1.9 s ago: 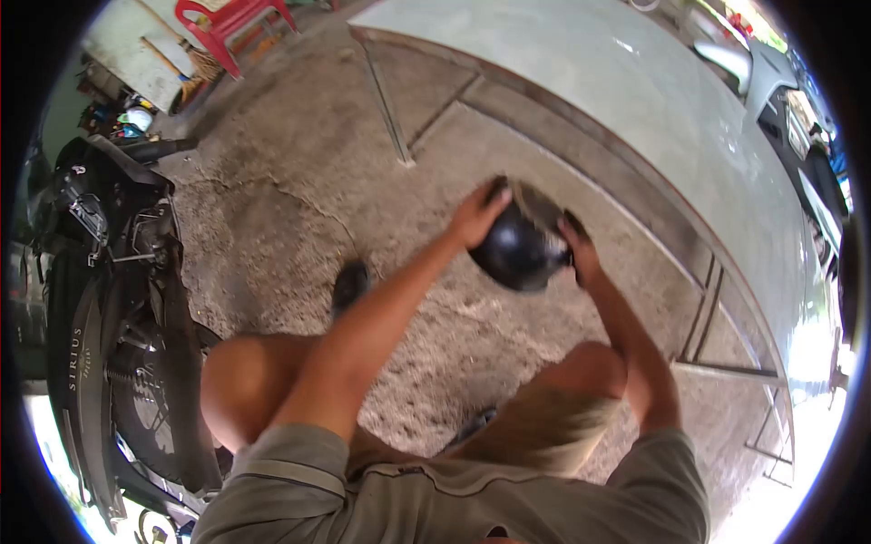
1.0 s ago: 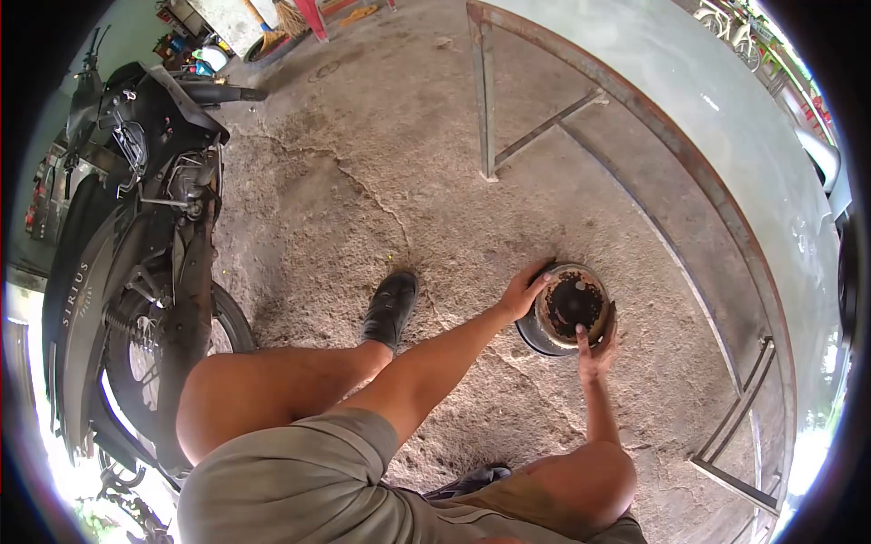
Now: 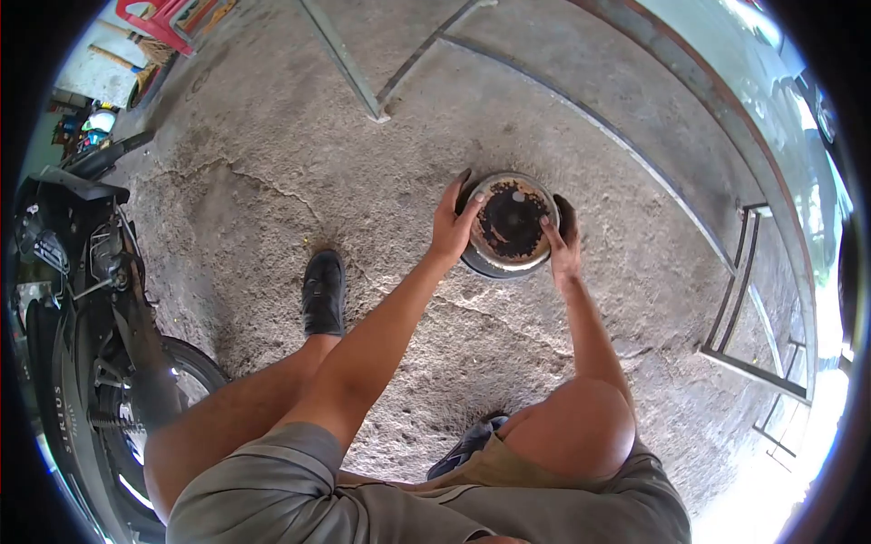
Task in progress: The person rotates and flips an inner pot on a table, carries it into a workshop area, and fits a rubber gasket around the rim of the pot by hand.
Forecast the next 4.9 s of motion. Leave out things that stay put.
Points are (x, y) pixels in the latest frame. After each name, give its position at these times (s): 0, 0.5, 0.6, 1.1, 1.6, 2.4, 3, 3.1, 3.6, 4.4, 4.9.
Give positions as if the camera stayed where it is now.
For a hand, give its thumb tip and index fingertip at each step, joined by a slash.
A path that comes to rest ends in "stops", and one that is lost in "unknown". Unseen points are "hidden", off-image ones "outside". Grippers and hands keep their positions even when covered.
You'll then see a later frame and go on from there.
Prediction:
black metal inner pot: (509, 224) (528, 212) (514, 225) (524, 205) (515, 223) (515, 224) (513, 225) (511, 225) (514, 219) stops
left hand: (486, 197)/(475, 175) (497, 178)/(491, 161) (490, 178)/(486, 163) (495, 176)/(483, 157) (482, 203)/(457, 177) (487, 220)/(468, 198) (487, 200)/(477, 178) (484, 206)/(460, 184) (495, 191)/(485, 170) (486, 202)/(474, 181) (490, 198)/(464, 176)
right hand: (543, 216)/(556, 196) (568, 213)/(574, 193) (554, 220)/(564, 204) (570, 201)/(575, 180) (556, 213)/(566, 189) (545, 208)/(548, 184) (550, 223)/(562, 205) (557, 213)/(566, 195) (553, 218)/(567, 208) (551, 217)/(563, 201) (556, 199)/(560, 182)

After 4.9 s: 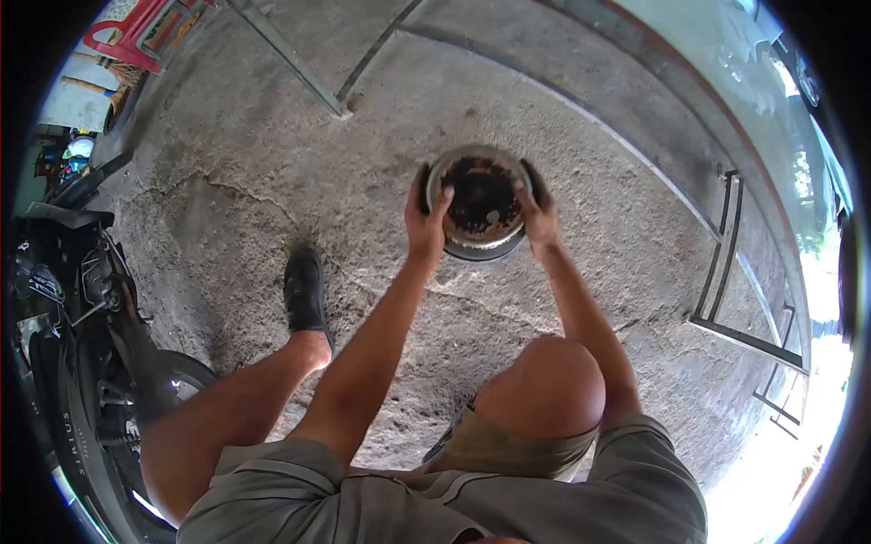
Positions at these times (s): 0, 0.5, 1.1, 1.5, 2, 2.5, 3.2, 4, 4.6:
black metal inner pot: (479, 201) (479, 213) (480, 215) (486, 199) (480, 216) (478, 218) (484, 217) (272, 194) hidden
left hand: (448, 184)/(424, 165) (448, 200)/(433, 181) (448, 196)/(438, 176) (456, 176)/(437, 155) (453, 206)/(430, 182) (454, 189)/(443, 169) (452, 207)/(444, 187) (120, 178)/(204, 136) unknown
right hand: (517, 177)/(522, 161) (518, 192)/(532, 170) (518, 208)/(528, 195) (531, 189)/(540, 169) (520, 198)/(527, 180) (518, 222)/(526, 203) (527, 234)/(534, 218) (362, 284)/(451, 110) unknown

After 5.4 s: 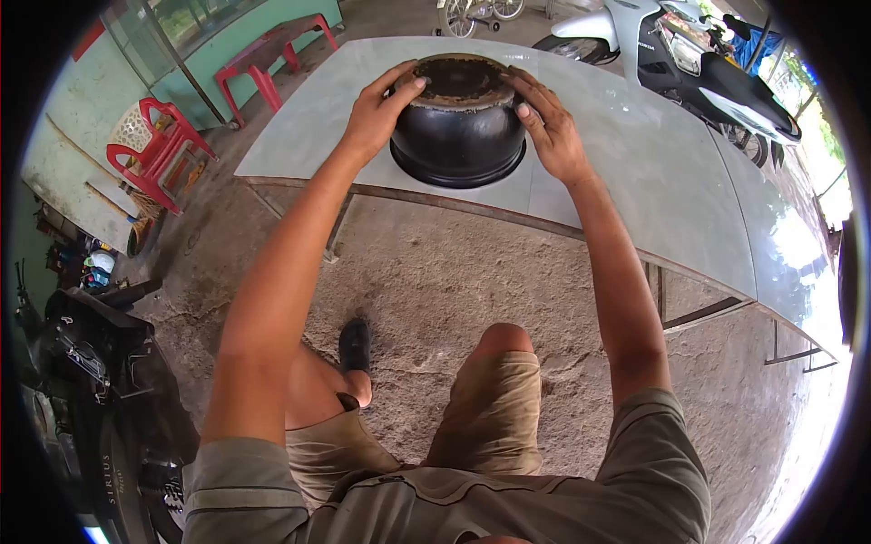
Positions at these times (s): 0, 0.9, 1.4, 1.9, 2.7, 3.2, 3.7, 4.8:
black metal inner pot: (457, 122) (455, 117) (451, 116) (453, 114) (450, 111) (444, 112) (445, 112) (340, 145)
right hand: (517, 107)/(509, 77) (489, 102)/(489, 73) (486, 97)/(488, 74) (489, 80)/(492, 64) (487, 85)/(493, 60) (475, 93)/(486, 64) (481, 92)/(490, 66) (454, 105)/(400, 132)

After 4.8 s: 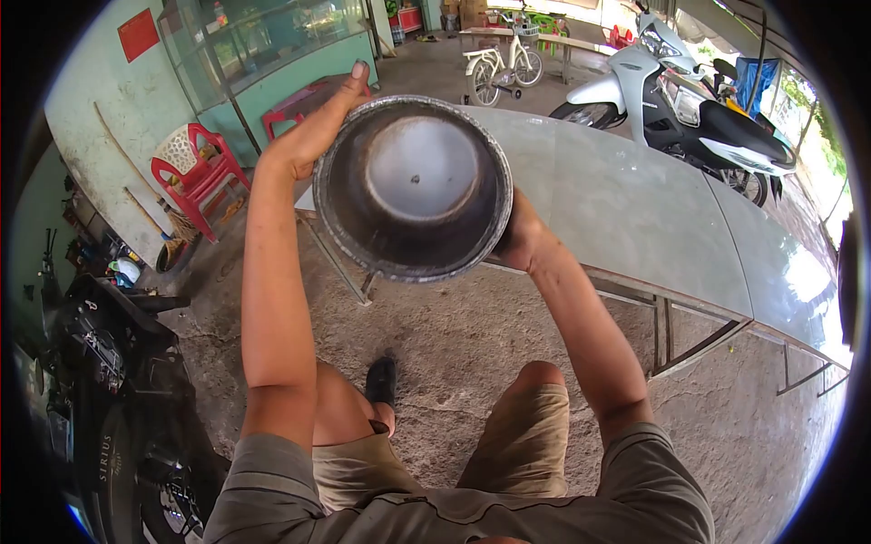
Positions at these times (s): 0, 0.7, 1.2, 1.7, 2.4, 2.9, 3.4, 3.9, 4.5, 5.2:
black metal inner pot: (414, 188) (403, 312) (425, 330) (447, 350) (449, 350) (450, 352) (450, 354) (451, 348) (454, 337) (454, 355)
left hand: (359, 62)/(384, 104) (369, 256)/(379, 244) (404, 323)/(393, 302) (456, 380)/(418, 345) (434, 326)/(432, 324) (431, 332)/(428, 328) (430, 328)/(428, 327) (431, 327)/(428, 329) (428, 313)/(426, 314) (427, 328)/(428, 329)
right hand: (494, 166)/(453, 184) (470, 277)/(434, 306) (460, 285)/(448, 293) (469, 327)/(462, 318) (464, 331)/(473, 324) (465, 331)/(470, 326) (465, 337)/(476, 329) (469, 327)/(471, 321) (474, 315)/(475, 310) (477, 334)/(477, 331)

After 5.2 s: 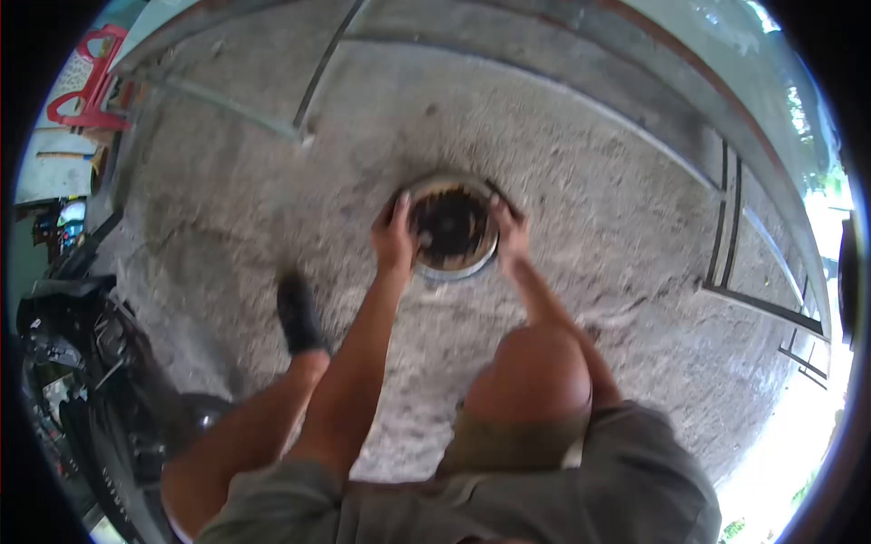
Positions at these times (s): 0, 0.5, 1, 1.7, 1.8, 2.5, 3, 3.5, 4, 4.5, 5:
black metal inner pot: (450, 227) (446, 229) (453, 204) (451, 214) (451, 223) (301, 236) (136, 255) hidden hidden hidden hidden
left hand: (400, 183)/(405, 180) (395, 178)/(405, 176) (397, 177)/(401, 177) (401, 187)/(404, 180) (399, 179)/(402, 172) (243, 244)/(273, 199) (78, 298)/(94, 212) unknown
right hand: (491, 193)/(488, 181) (491, 199)/(491, 186) (502, 175)/(502, 153) (500, 188)/(501, 176) (501, 185)/(500, 174) (361, 334)/(288, 248) (298, 437)/(289, 102) unknown

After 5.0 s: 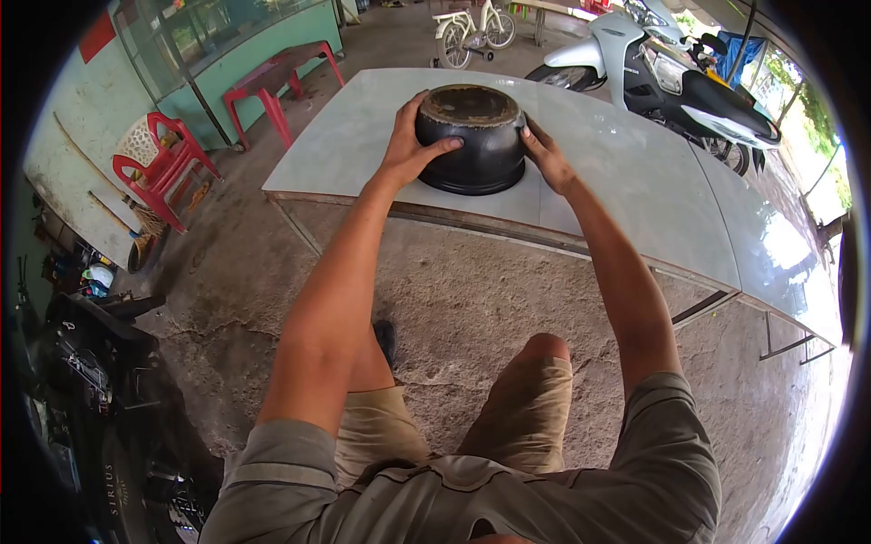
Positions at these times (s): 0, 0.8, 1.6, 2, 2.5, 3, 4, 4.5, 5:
black metal inner pot: (471, 139) (471, 141) (470, 141) (471, 142) (471, 141) (471, 141) (466, 141) (458, 89) (398, 84)
left hand: (461, 145)/(426, 90) (449, 133)/(447, 107) (442, 126)/(439, 102) (461, 144)/(464, 118) (463, 144)/(461, 117) (438, 150)/(459, 117) (390, 120)/(388, 113) (368, 85)/(393, 69) (286, 13)/(319, 13)
right hand: (522, 126)/(517, 113) (511, 111)/(506, 103) (503, 104)/(501, 98) (485, 82)/(499, 98) (475, 84)/(501, 105) (470, 76)/(493, 94) (513, 84)/(515, 95) (559, 80)/(533, 94) (507, 101)/(480, 125)

